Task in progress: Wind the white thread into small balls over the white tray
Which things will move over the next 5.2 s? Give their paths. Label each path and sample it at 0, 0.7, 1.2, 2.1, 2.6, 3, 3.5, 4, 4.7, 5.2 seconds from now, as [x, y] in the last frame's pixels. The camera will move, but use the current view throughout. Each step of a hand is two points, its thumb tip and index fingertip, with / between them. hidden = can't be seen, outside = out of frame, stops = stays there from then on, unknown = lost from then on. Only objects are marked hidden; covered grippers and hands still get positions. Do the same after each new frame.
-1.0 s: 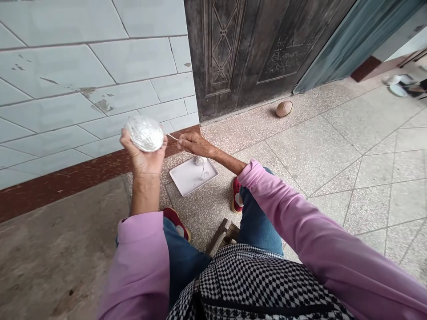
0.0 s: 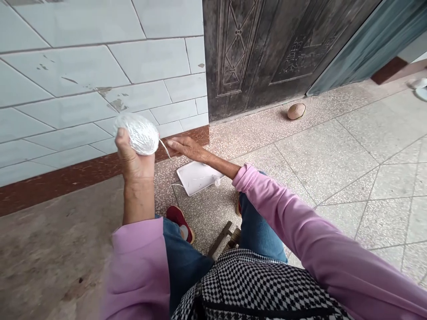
large white thread ball: [138, 133] [160, 134] [198, 149] [195, 148] [173, 133] [186, 142] [198, 151] [175, 134] [172, 138] [185, 146]
left hand: [114, 122]/[134, 123] [164, 129]/[152, 128] [188, 139]/[200, 138] [192, 145]/[196, 138] [179, 127]/[179, 118] unknown
right hand: [156, 142]/[167, 150] [171, 151]/[180, 157] [186, 117]/[206, 126] [181, 118]/[200, 131] [184, 149]/[191, 154] [181, 125]/[204, 132] [176, 123]/[202, 130] [186, 137]/[195, 142] [191, 140]/[197, 146] [197, 146]/[192, 138]

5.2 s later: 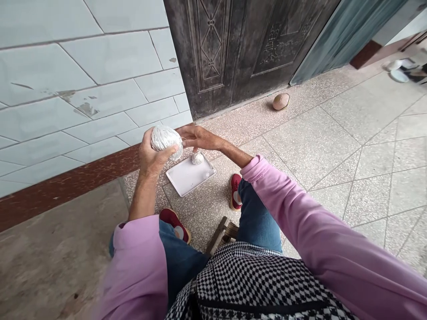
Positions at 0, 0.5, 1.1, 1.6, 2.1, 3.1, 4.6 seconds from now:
large white thread ball: [167, 147] [182, 154] [178, 151] [153, 138] [161, 138] [177, 139] [173, 142]
right hand: [181, 146]/[174, 139] [170, 123]/[188, 129] [164, 118]/[185, 127] [169, 144]/[177, 150] [166, 141]/[185, 142] [170, 115]/[189, 125] [166, 138]/[188, 140]

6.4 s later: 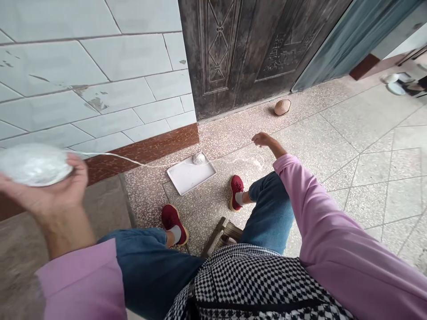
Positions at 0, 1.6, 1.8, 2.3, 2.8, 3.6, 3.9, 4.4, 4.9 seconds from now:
large white thread ball: [35, 164] [185, 143] [179, 141] [152, 134] [188, 157] [154, 135] [172, 144] [186, 159] [168, 137]
left hand: outside/[31, 155] [185, 144]/[178, 130] [178, 139]/[177, 128] [157, 135]/[141, 125] [187, 157]/[190, 146] [155, 134]/[149, 124] [180, 150]/[170, 130] [175, 158]/[185, 147] [158, 133]/[164, 127]
right hand: [254, 144]/[250, 143] [176, 126]/[185, 132] [175, 128]/[184, 133] [174, 152]/[178, 158] [172, 123]/[194, 133] [174, 151]/[180, 157] unknown

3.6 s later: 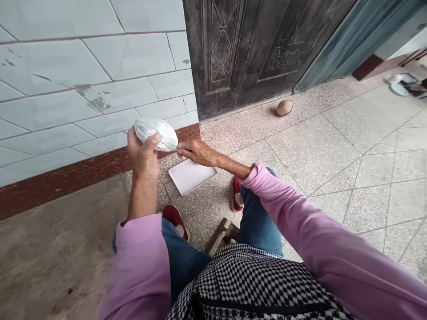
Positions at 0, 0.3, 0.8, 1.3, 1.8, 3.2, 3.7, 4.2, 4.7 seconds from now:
large white thread ball: [157, 135] [175, 145] [189, 160] [171, 137] [167, 141] [188, 148] [161, 137] [187, 149] [196, 150]
left hand: [158, 134]/[152, 124] [183, 150]/[173, 131] [178, 159]/[188, 147] [161, 133]/[167, 127] [167, 136]/[155, 128] [183, 148]/[189, 141] [162, 132]/[155, 127] [192, 146]/[189, 139] [202, 156]/[199, 141]

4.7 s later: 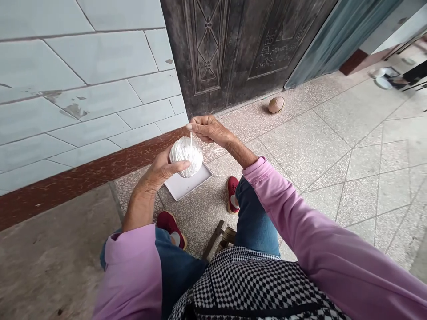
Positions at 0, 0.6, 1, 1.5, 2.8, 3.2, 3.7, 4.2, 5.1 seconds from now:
large white thread ball: [186, 156] [174, 149] [155, 144] [179, 157] [188, 162] [176, 152] [151, 144] [160, 146] [176, 148]
left hand: [193, 163]/[190, 146] [169, 151]/[172, 134] [161, 144]/[152, 129] [184, 159]/[179, 147] [189, 166]/[196, 141] [175, 157]/[176, 141] [151, 140]/[147, 139] unknown
right hand: [173, 121]/[196, 129] [170, 132]/[184, 139] [174, 154]/[179, 160] [172, 139]/[192, 142] [171, 118]/[196, 128] [163, 131]/[186, 137] [171, 158]/[180, 164] [168, 131]/[194, 136] [176, 136]/[195, 138]

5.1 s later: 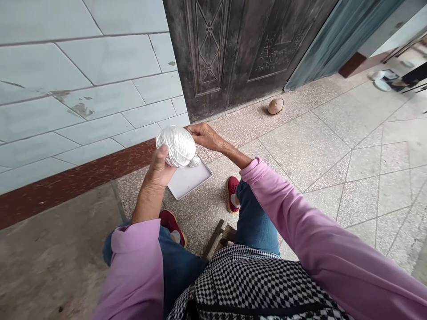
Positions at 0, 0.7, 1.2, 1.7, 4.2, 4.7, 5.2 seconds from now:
large white thread ball: [177, 146] [180, 152] [181, 156] [155, 140] [176, 170] [179, 174] hidden
right hand: [176, 135]/[196, 137] [168, 136]/[190, 141] [168, 131]/[193, 131] [174, 144]/[178, 151] [156, 160]/[171, 164] [159, 165]/[168, 166] [153, 147]/[166, 154]

